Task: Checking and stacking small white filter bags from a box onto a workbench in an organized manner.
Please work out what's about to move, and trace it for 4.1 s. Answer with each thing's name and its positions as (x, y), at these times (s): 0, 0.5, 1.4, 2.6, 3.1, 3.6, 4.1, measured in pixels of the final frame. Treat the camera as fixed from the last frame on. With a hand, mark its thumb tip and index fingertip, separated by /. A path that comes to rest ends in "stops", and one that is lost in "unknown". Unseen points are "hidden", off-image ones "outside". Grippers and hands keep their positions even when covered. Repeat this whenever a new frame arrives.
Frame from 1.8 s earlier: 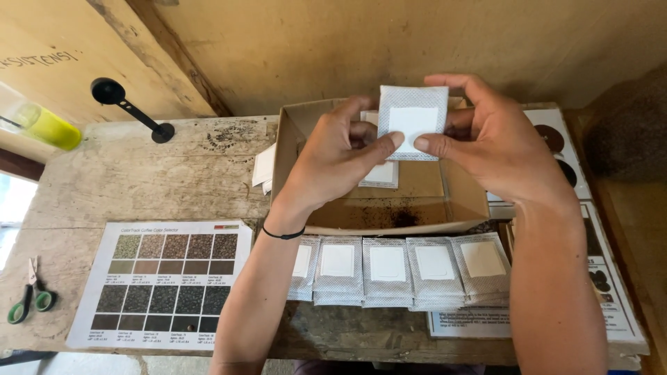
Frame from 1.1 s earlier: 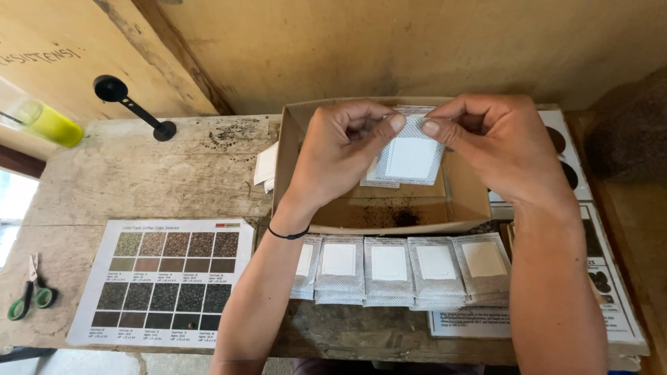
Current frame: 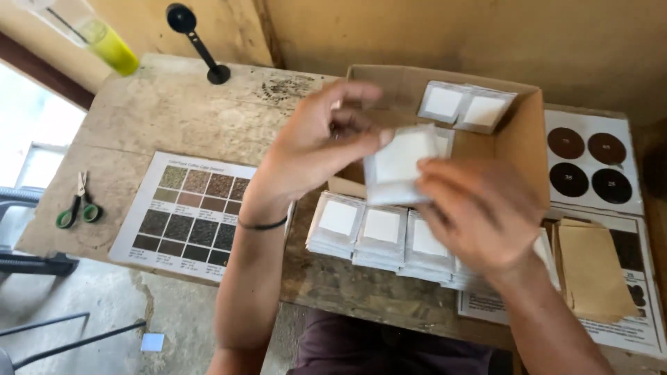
white filter bag: (402, 164) (336, 217) (337, 217) (346, 219) stops
white filter bag: (442, 143) (442, 143) (442, 143) (424, 134) (480, 125) (484, 117) (484, 137)
left hand: (384, 143)/(382, 98) (322, 215)/(303, 202) (327, 218)/(319, 214) (399, 168)/(401, 155) (470, 124)/(445, 129) (455, 152)/(453, 130) (496, 119)/(488, 118)
right hand: (408, 191)/(426, 177) (336, 240)/(338, 245) (348, 261)/(338, 250) (435, 154)/(432, 145) (506, 103)/(506, 103) (512, 131)/(503, 99) (503, 130)/(500, 93)

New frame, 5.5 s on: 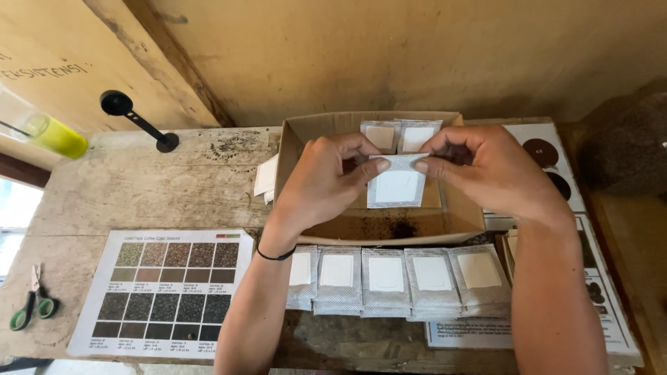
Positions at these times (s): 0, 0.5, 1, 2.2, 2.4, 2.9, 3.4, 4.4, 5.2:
white filter bag: (397, 180) (401, 182) (400, 162) (398, 174) (400, 174) (398, 159) (400, 170) (401, 156) (427, 145)
left hand: (388, 162)/(384, 170) (390, 155)/(386, 168) (388, 169)/(372, 178) (396, 165)/(394, 171) (392, 154)/(390, 172) (390, 160)/(382, 168) (392, 153)/(373, 177) (379, 147)/(390, 156) (411, 164)/(410, 160)
right hand: (416, 166)/(414, 170) (398, 179)/(398, 159) (401, 178)/(400, 144) (412, 176)/(406, 146) (411, 171)/(407, 143) (400, 173)/(398, 144) (404, 166)/(401, 141) (407, 170)/(397, 143) (435, 153)/(454, 139)

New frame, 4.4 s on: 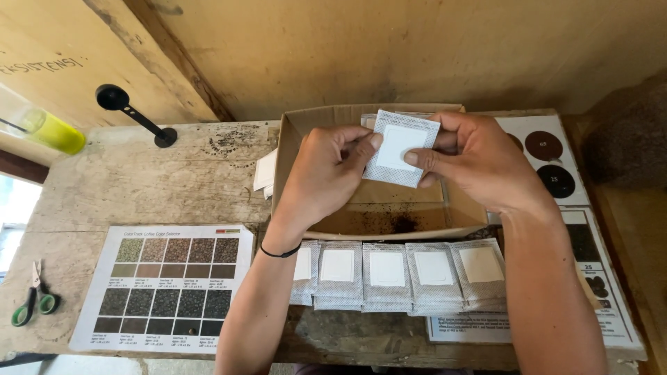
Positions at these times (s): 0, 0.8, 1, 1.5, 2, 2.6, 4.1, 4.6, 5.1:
white filter bag: (401, 149) (428, 137) (462, 171) (497, 239) (493, 274) (487, 272) (504, 280) (486, 276) (486, 276)
left hand: (379, 140)/(390, 149) (412, 156)/(410, 153) (444, 180)/(441, 198) (508, 248)/(510, 244) (484, 280)/(477, 261) (485, 317)/(484, 291) (497, 311)/(500, 294) (392, 228)/(382, 206) (383, 229)/(376, 212)
right hand: (408, 164)/(397, 135) (436, 146)/(456, 131) (475, 180)/(487, 166) (506, 254)/(506, 243) (512, 282)/(514, 251) (514, 280)/(516, 258) (512, 225)/(506, 220) (429, 129)/(424, 125) (426, 130)/(427, 118)

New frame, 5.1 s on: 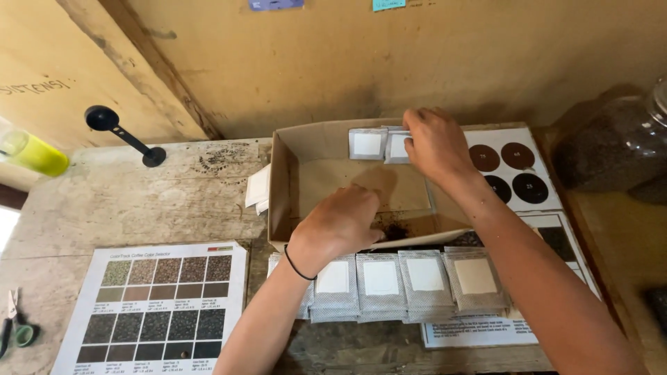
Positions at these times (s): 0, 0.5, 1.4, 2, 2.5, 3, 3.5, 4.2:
white filter bag: (399, 146) (401, 152) (385, 164) (399, 179) (400, 185) (397, 186) (393, 183) (396, 191)
white filter bag: (367, 144) (368, 176) (365, 194) stops
left hand: (376, 236)/(368, 221) (388, 215)/(357, 173) (370, 150)/(375, 138) (383, 157)/(386, 162) (397, 163)/(401, 165) (397, 163)/(397, 165) (388, 158)/(383, 170) (392, 165)/(389, 173)
right hand: (410, 142)/(411, 132) (418, 142)/(418, 143) (414, 168)/(402, 146) (416, 156)/(411, 157) (404, 168)/(400, 153) (399, 170)/(396, 169) (402, 164)/(396, 157) (394, 172)/(395, 172)

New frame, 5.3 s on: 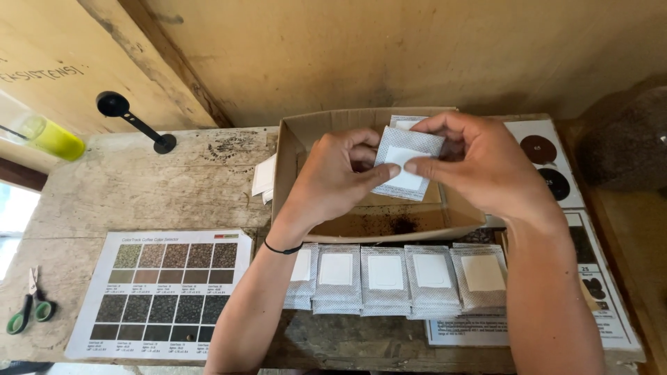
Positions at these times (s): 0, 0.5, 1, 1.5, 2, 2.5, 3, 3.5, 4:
white filter bag: (406, 164) (406, 154) (404, 155) (400, 150) (400, 154) (419, 146) (405, 144) (400, 159) (405, 163)
left hand: (401, 168)/(392, 164) (398, 171)/(391, 150) (397, 170)/(389, 145) (390, 159)/(380, 129) (383, 148)/(388, 139) (418, 210)/(405, 124) (427, 176)/(408, 114) (422, 193)/(414, 143) (423, 202)/(413, 156)
right hand: (413, 173)/(410, 138) (407, 183)/(404, 126) (407, 183)/(406, 123) (408, 175)/(403, 125) (424, 157)/(422, 108) (425, 153)/(418, 106) (415, 149)/(401, 120) (415, 170)/(398, 151) (412, 167)/(398, 143)

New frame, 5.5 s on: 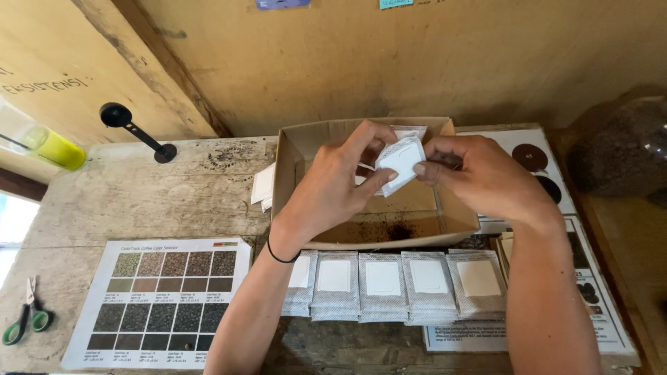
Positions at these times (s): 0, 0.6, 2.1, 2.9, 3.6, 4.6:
white filter bag: (400, 164) (390, 170) (402, 189) (397, 192) (389, 174) (402, 178)
left hand: (393, 174)/(391, 143) (381, 159)/(384, 148) (382, 188)/(373, 187) (390, 194)/(373, 185) (381, 181)/(352, 182) (398, 182)/(380, 180)
right hand: (415, 168)/(417, 179) (411, 168)/(410, 174) (410, 183)/(412, 184) (409, 189)/(412, 190) (425, 174)/(427, 170) (417, 174)/(407, 168)

